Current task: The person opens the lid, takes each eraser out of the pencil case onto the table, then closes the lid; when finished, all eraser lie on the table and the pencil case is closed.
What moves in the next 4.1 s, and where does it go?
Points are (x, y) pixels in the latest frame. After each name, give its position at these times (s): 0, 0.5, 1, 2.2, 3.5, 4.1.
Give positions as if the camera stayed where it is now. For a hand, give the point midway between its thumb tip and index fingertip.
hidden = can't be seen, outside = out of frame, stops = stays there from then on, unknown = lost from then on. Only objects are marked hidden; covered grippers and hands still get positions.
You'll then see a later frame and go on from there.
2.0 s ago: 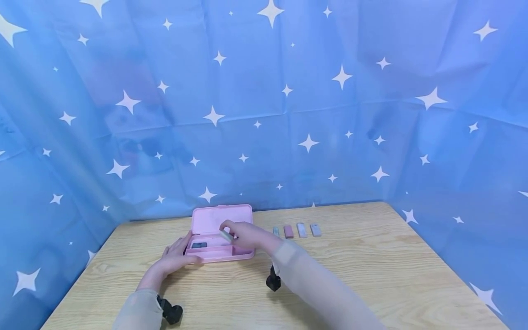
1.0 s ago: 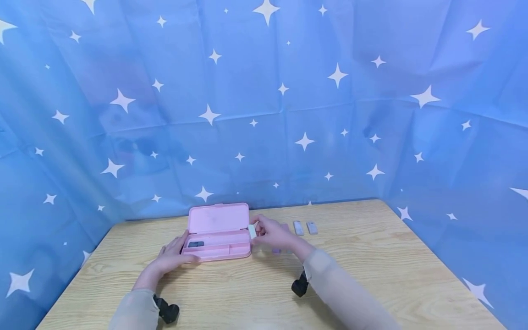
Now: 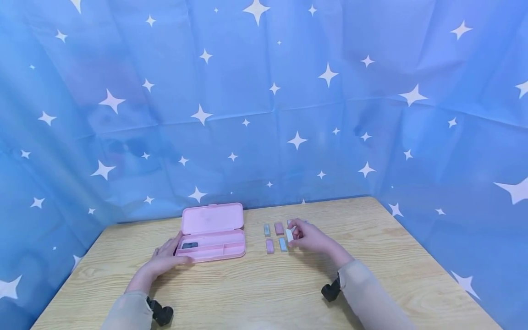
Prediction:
right hand: (294, 237) (299, 240) (301, 242) (279, 231) (204, 237) (199, 241)

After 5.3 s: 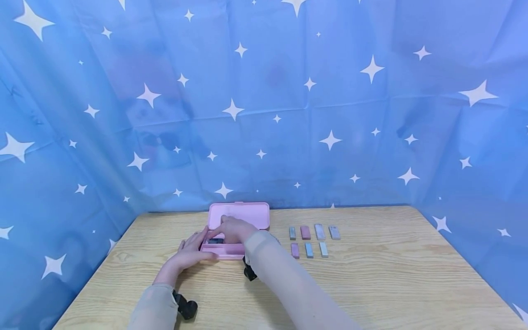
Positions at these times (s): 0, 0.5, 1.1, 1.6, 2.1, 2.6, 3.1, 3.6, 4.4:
dark blue eraser: (215, 241) (218, 239) (228, 227) (241, 231) (260, 232) (289, 235) (321, 236) (338, 241) (340, 249)
right hand: (223, 240) (224, 240) (235, 229) (249, 231) (268, 233) (296, 236) (329, 238) (346, 242) (349, 249)

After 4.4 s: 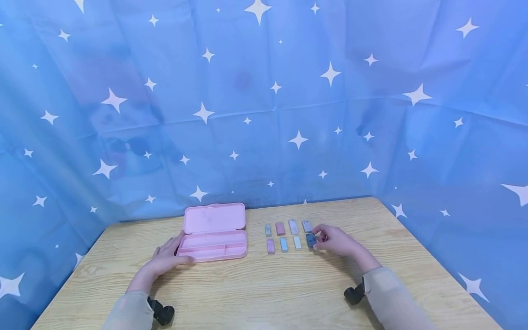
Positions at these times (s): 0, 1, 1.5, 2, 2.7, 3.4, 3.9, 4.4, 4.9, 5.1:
pink pencil case: (214, 234) (214, 234) (214, 234) (214, 234) (214, 234) (212, 234) (211, 241) stops
right hand: (320, 240) (317, 235) (283, 209) (265, 200) (249, 208) (247, 208) (246, 218) (245, 230) stops

